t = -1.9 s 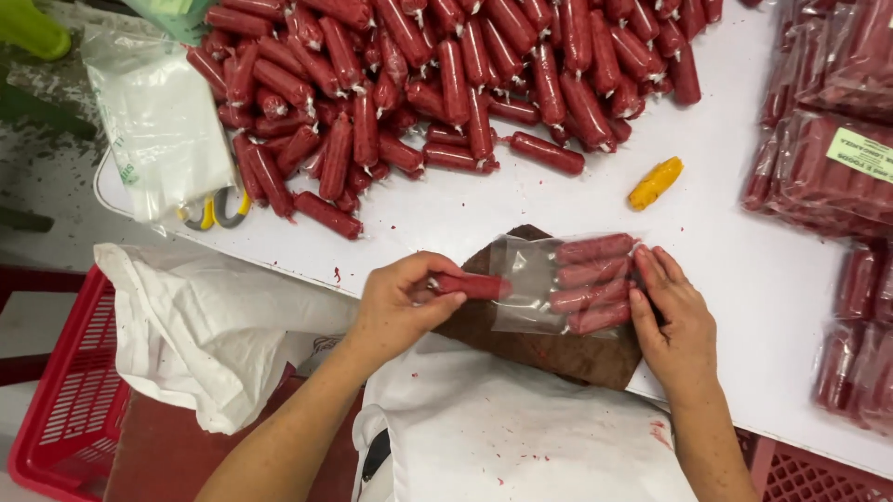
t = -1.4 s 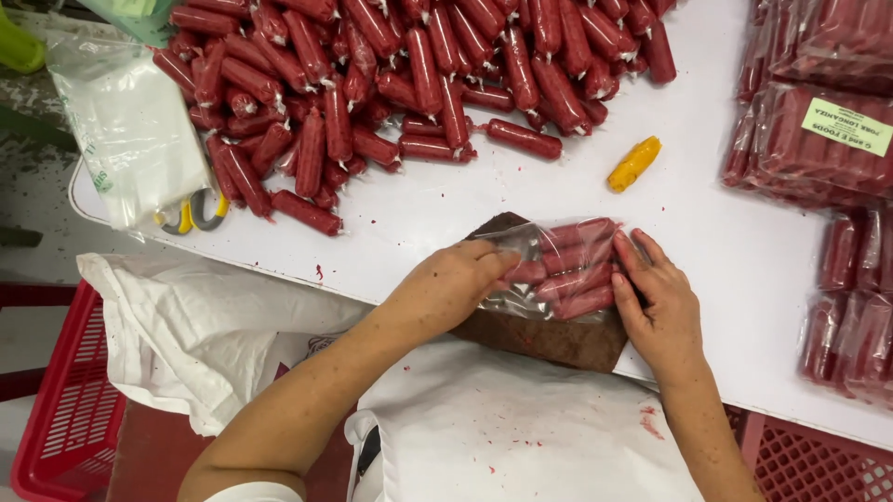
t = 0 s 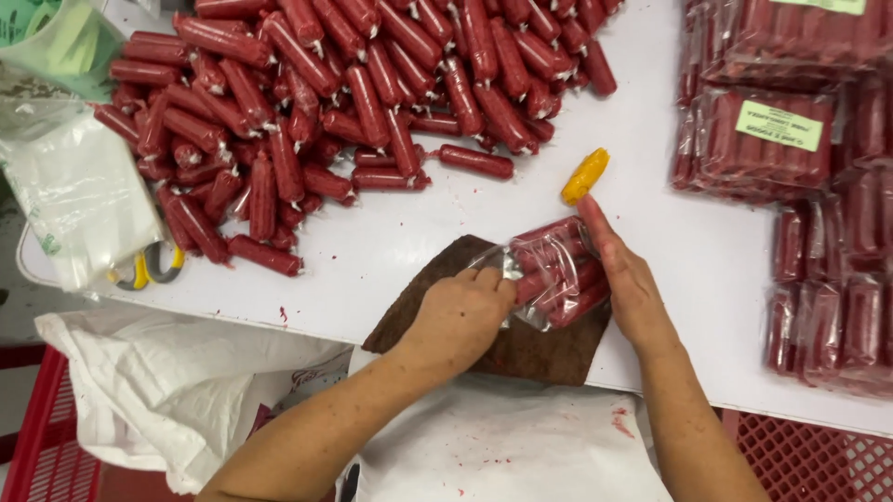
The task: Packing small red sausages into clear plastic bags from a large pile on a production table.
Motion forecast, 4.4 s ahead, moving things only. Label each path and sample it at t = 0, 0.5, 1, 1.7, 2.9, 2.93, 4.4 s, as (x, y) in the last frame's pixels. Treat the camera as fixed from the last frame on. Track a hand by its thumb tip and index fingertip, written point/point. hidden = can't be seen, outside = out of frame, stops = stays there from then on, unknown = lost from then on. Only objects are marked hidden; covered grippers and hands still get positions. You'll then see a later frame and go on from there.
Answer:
clear plastic bag of sausages: (544, 275) (552, 269) (540, 288) (544, 278) (554, 304) stops
left hand: (499, 296)/(495, 304) (493, 297)/(461, 297) (504, 324)/(508, 250) (499, 309)/(502, 247) (506, 351)/(494, 348) (504, 349)/(490, 345) (542, 304)/(540, 289)
right hand: (609, 242)/(587, 200) (609, 321)/(644, 245) (498, 362)/(496, 302) (511, 327)/(528, 273) (540, 374)/(528, 344) (538, 367)/(527, 337) (608, 273)/(597, 266)

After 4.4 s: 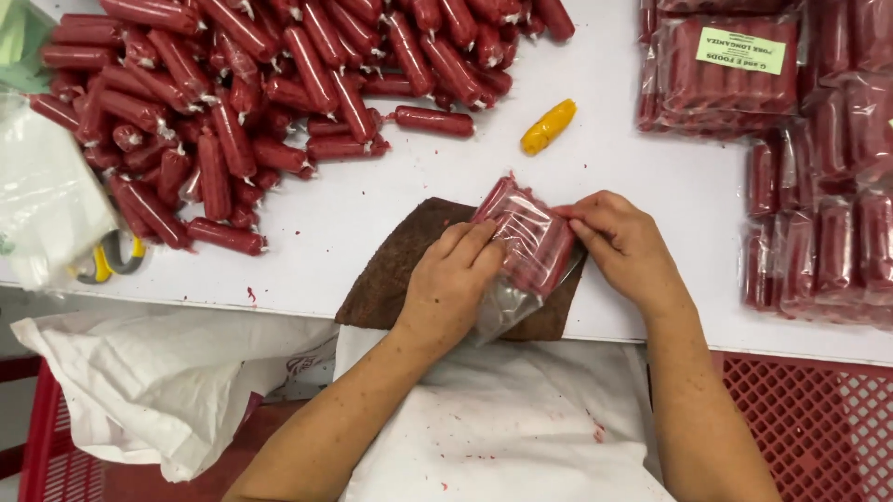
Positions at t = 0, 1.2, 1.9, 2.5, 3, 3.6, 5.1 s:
clear plastic bag of sausages: (519, 254) (517, 241) (483, 245) (487, 247) (491, 243) (498, 241) (509, 245)
left hand: (503, 257)/(501, 242) (515, 281)/(506, 218) (425, 290)/(409, 262) (474, 349)/(457, 303) (503, 310)/(475, 279) (517, 328)/(496, 263) (454, 271)/(519, 227)
right hand: (571, 220)/(560, 215) (575, 244)/(568, 233) (553, 274)/(563, 210) (548, 289)/(555, 211) (545, 285)/(554, 217) (560, 286)/(560, 227) (559, 218)/(546, 199)

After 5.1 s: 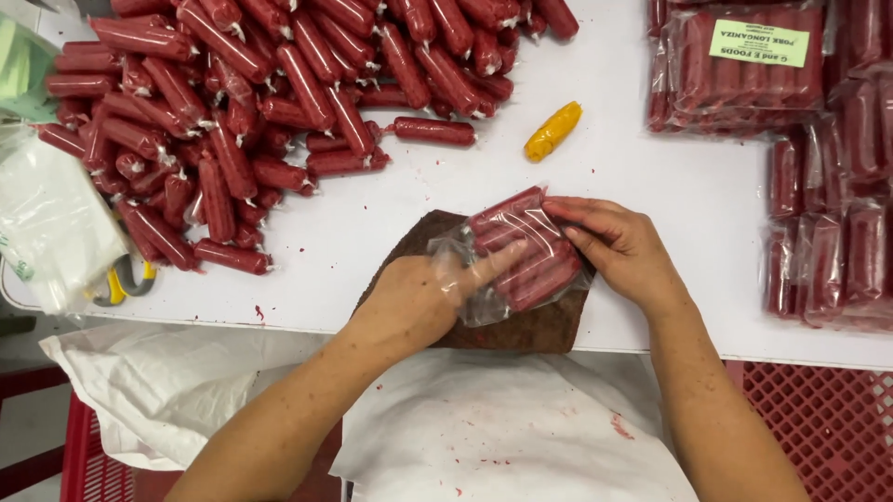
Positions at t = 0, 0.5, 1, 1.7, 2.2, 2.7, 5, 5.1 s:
clear plastic bag of sausages: (511, 259) (529, 258) (510, 268) (512, 261) (500, 271) (485, 270) (526, 250) (535, 260)
light green paper label: hidden hidden hidden hidden hidden hidden (235, 103) (357, 235)
left hand: (454, 289)/(519, 242) (488, 290)/(520, 282) (489, 307)/(478, 297) (479, 286)/(479, 238) (497, 303)/(462, 230) (437, 317)/(407, 241) (204, 125)/(197, 90) (347, 218)/(331, 219)
right hand: (561, 230)/(548, 209) (564, 233)/(536, 218) (537, 322)/(542, 218) (506, 330)/(487, 256) (513, 253)/(488, 218) (491, 327)/(505, 223) (577, 306)/(581, 218) (591, 308)/(589, 220)

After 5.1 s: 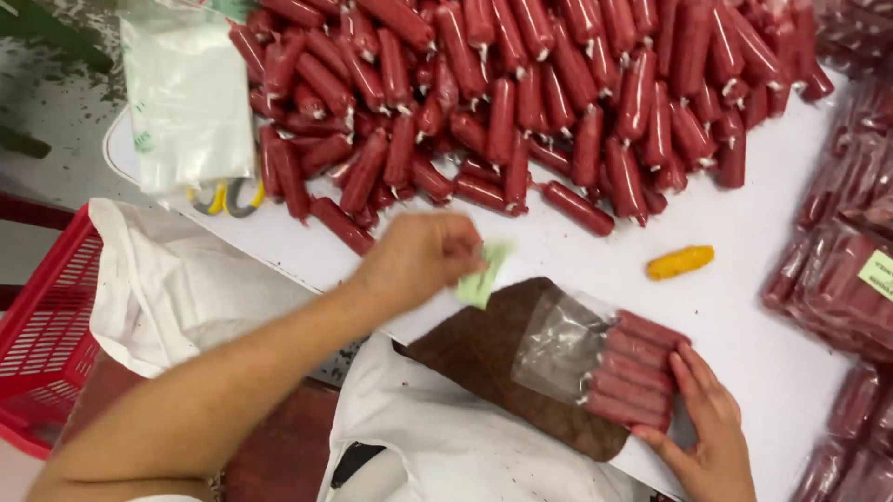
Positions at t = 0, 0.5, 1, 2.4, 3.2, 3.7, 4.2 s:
clear plastic bag of sausages: (603, 361) (644, 381) (660, 384) (668, 392) (685, 474) (648, 500) (699, 472)
light green paper label: (481, 275) (585, 342) (604, 358) (654, 375) hidden hidden hidden
left hand: (478, 255)/(466, 250) (583, 340)/(560, 326) (606, 354)/(589, 345) (591, 357)/(586, 368) outside/(623, 334) (621, 484)/(635, 463) (624, 472)/(648, 440)
right hand: (637, 432)/(675, 355) (638, 433)/(673, 360) (642, 433)/(679, 363) (665, 382)/(677, 321) (783, 433)/(756, 411) (661, 438)/(657, 413) (676, 416)/(726, 356)

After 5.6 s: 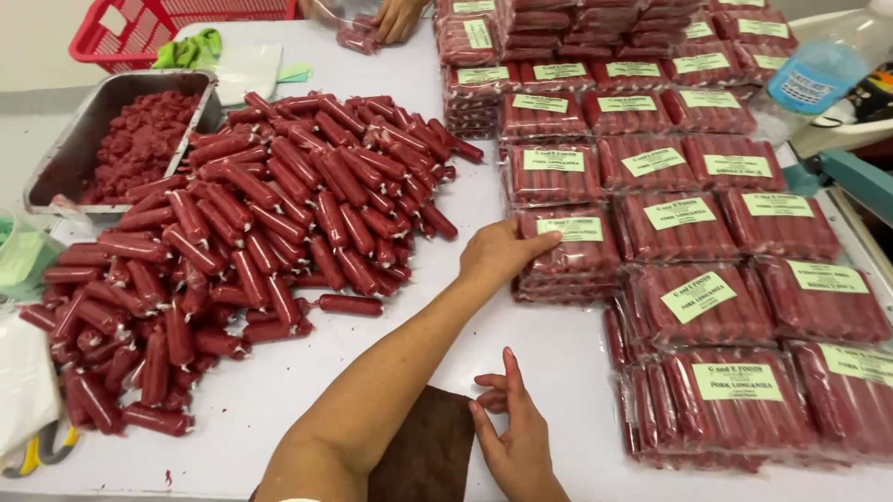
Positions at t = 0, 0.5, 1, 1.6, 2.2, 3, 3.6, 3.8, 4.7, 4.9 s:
clear plastic bag of sausages: (567, 243) (460, 286) stops
light green paper label: (569, 229) hidden hidden hidden (545, 240) stops
empty clear plastic bag: hidden hidden outside (173, 399) (422, 403) (455, 394) (442, 376) (457, 374) (444, 382) (433, 379)
small red sausage: hidden hidden hidden hidden (249, 318) (249, 318) (272, 310) (335, 424) (340, 408) (333, 407)
left hand: (561, 231)/(532, 243) (344, 352)/(347, 347) (15, 451)/(5, 453) (202, 459)/(218, 440) (362, 474)/(377, 384) (317, 402)/(317, 368) (278, 327)/(274, 306) (329, 448)/(331, 404) (322, 433)/(334, 402) (319, 440)/(324, 407)
right hand: (476, 406)/(509, 349) (501, 385)/(505, 349) unknown

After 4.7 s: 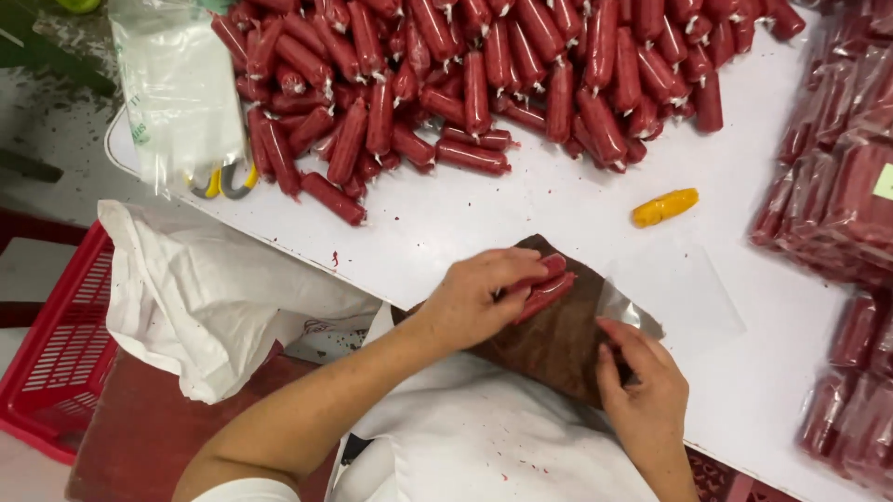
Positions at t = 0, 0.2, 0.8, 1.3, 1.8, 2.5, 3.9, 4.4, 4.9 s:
empty clear plastic bag: (667, 297) (658, 288) (660, 286) (657, 286) (652, 287) (640, 287) (634, 284) (639, 288) (612, 297)
small red sausage: (534, 272) (532, 268) (524, 275) (524, 275) (524, 275) hidden (559, 334) hidden hidden
small red sausage: (541, 296) (541, 289) (540, 296) (540, 296) (540, 296) hidden (561, 354) hidden hidden
small red sausage: hidden hidden (549, 179) (535, 284) (535, 284) hidden (559, 343) hidden hidden
small red sausage: hidden hidden hidden hidden (625, 142) (535, 259) (548, 326) (531, 305) (590, 311)
left hand: (523, 291)/(550, 266) (530, 299)/(542, 268) (551, 194)/(570, 146) (521, 145)/(537, 144) (623, 161)/(630, 151) (521, 295)/(550, 270) (530, 377)/(574, 309) (551, 326)/(556, 281) (558, 344)/(604, 275)
right hand: (605, 349)/(599, 323) (590, 344)/(591, 323) (590, 344)/(593, 323) (610, 354)/(590, 327) (597, 340)/(589, 322) (583, 352)/(588, 309) (600, 346)/(620, 284) (579, 351)/(574, 278) (568, 355)/(572, 280)

